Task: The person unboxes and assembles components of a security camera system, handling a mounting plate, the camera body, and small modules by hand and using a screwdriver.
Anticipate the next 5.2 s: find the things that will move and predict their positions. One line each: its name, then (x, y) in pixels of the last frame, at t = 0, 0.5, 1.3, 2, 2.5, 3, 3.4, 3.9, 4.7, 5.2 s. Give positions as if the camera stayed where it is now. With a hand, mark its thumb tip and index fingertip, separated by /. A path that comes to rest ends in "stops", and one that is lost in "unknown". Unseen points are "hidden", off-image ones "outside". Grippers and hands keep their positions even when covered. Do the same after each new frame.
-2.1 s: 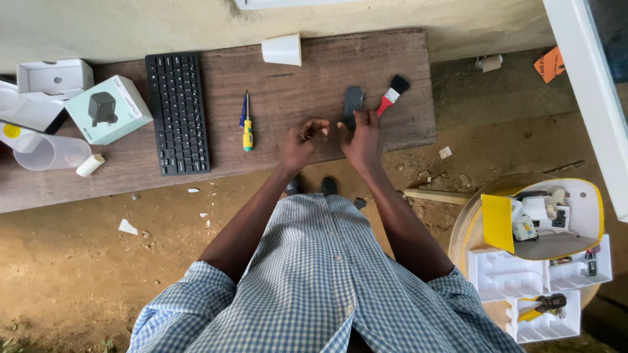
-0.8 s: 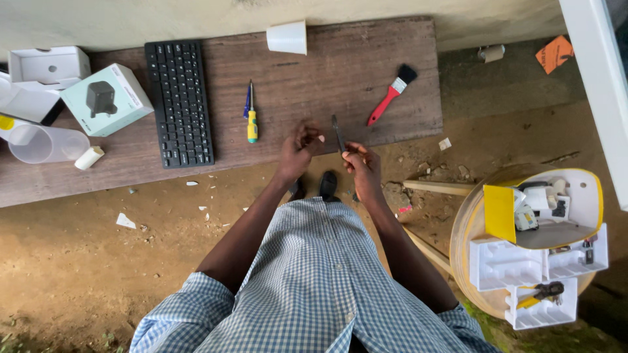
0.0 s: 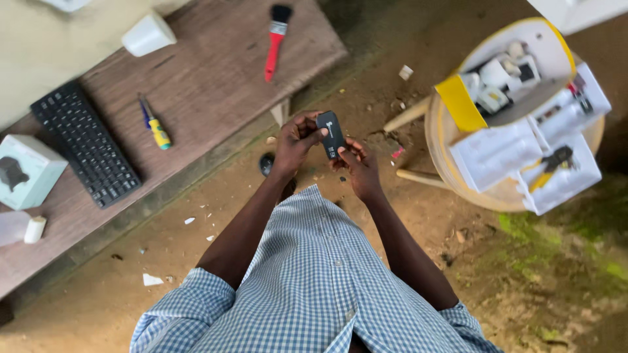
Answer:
black oblong plastic cover: (331, 134) (426, 200) (519, 186) (566, 133) (563, 113) (557, 113) stops
left hand: (324, 132)/(321, 116) (421, 198)/(424, 183) (507, 185)/(518, 169) (544, 146)/(537, 141) (570, 141)/(561, 137) (560, 138)/(552, 134) (562, 139)/(552, 135) (549, 139)/(545, 136) (428, 165)/(427, 157) (345, 234)/(341, 226)
right hand: (342, 150)/(337, 141) (433, 218)/(438, 207) (507, 201)/(525, 198) (555, 140)/(567, 147) (555, 119)/(564, 126) (545, 115)/(558, 126) (554, 136)/(563, 137) (551, 143)/(556, 141) (463, 166)/(462, 161) (374, 236)/(373, 230)

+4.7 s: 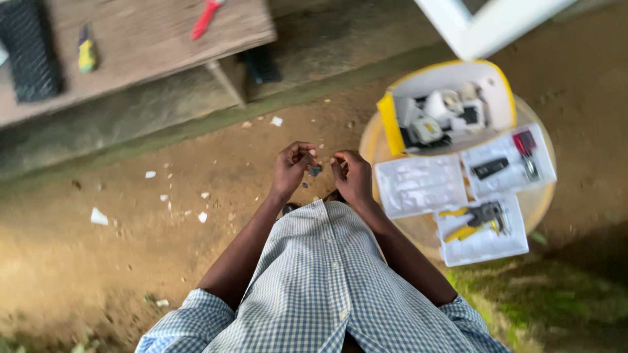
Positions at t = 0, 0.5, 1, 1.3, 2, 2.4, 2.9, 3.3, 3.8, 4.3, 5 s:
yellow-handled screwdriver: (86, 51) (86, 51) (86, 51) (86, 51) (86, 51) (82, 44) (83, 44) (93, 45) (103, 47) (120, 66) (223, 174)
left hand: (310, 155)/(313, 148) (205, 191)/(207, 184) (143, 192)/(146, 187) (115, 151)/(117, 147) (72, 92)/(77, 90) (40, 74)/(47, 71) (31, 72)/(37, 69) (32, 75)/(39, 73) (48, 82)/(53, 77) (86, 82)/(93, 77) (201, 175)/(208, 172)
right hand: (332, 161)/(334, 157) (214, 193)/(216, 189) (139, 183)/(143, 178) (107, 140)/(111, 135) (83, 70)/(87, 56) (64, 60)/(75, 40) (61, 56)/(73, 39) (80, 59)/(86, 43) (91, 58)/(98, 48) (108, 76)/(114, 68) (212, 190)/(220, 179)

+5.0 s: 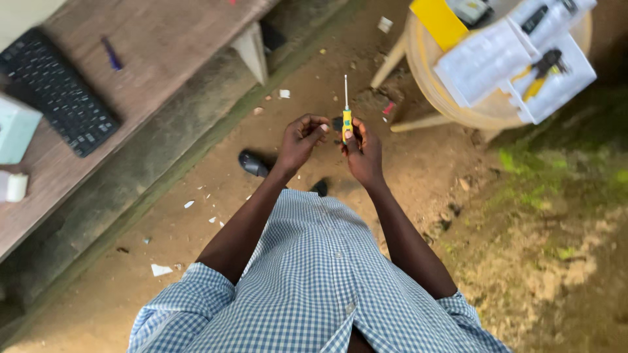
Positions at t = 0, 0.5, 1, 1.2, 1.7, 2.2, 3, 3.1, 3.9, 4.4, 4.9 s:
yellow-handled screwdriver: (346, 115) (431, 149) (481, 119) (500, 93) (522, 72) (556, 79) (548, 73) (547, 73) stops
left hand: (324, 128)/(326, 123) (405, 152)/(406, 147) (466, 116)/(466, 114) (488, 92)/(488, 90) (529, 68)/(523, 70) (563, 72)/(559, 72) (586, 70)/(580, 71) (585, 68)/(579, 69) (580, 68)/(574, 69) (576, 68)/(570, 68) (537, 81)/(534, 78)
right hand: (348, 132)/(346, 120) (433, 163)/(432, 155) (484, 130)/(484, 122) (505, 101)/(505, 94) (530, 76)/(534, 68) (565, 81)/(567, 80) (552, 76)/(556, 81) (550, 78)/(553, 82) (579, 77)/(579, 76) (587, 66)/(586, 64) (560, 78)/(558, 74)

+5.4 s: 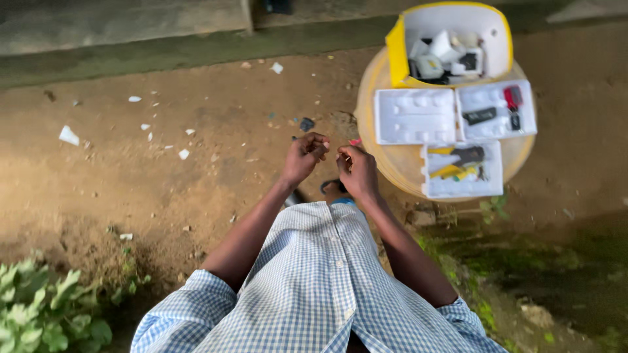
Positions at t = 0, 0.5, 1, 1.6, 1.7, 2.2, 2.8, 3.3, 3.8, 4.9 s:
left hand: (327, 146)/(327, 143) (226, 152)/(229, 149) (152, 126)/(156, 124) (92, 109)/(97, 107) (72, 107)/(78, 105) outside outside outside outside outside
right hand: (338, 157)/(339, 151) (237, 155)/(239, 149) (158, 117)/(158, 112) (82, 96)/(82, 93) (61, 91)/(61, 88) outside outside outside outside outside

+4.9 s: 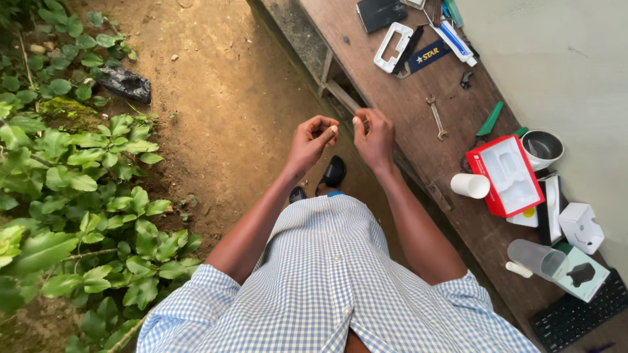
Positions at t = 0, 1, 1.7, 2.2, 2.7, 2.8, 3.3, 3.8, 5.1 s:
white plastic mounting frame: (394, 47) (404, 27) (417, 38) (376, 77) (319, 108) (320, 118) (337, 211) (333, 335) outside
left hand: (335, 128)/(337, 125) (361, 87)/(361, 86) (363, 91)/(364, 90) (364, 91)/(362, 97) (313, 114)/(314, 116) (313, 122)/(314, 125) (331, 202)/(333, 202) (328, 314)/(328, 310) outside
right hand: (355, 120)/(357, 115) (385, 62)/(383, 50) (414, 68)/(421, 45) (387, 107)/(395, 93) (323, 141)/(333, 130) (322, 149)/(328, 142) (330, 228)/(336, 225) (322, 333)/(328, 329) outside

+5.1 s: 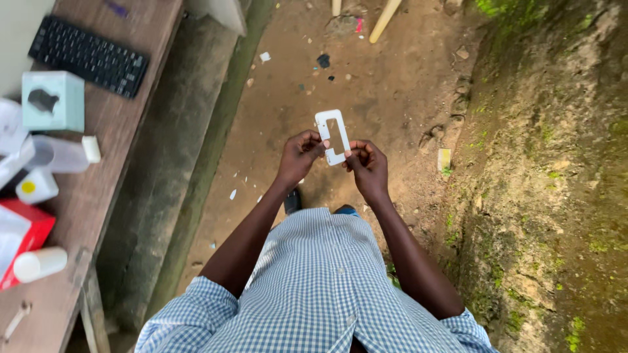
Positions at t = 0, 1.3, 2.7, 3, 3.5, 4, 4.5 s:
white plastic mounting frame: (333, 137) (451, 30) outside outside outside outside outside
left hand: (325, 144)/(324, 143) (441, 39)/(438, 41) outside outside outside outside outside
right hand: (348, 151)/(348, 146) (468, 40)/(467, 38) outside outside outside outside outside

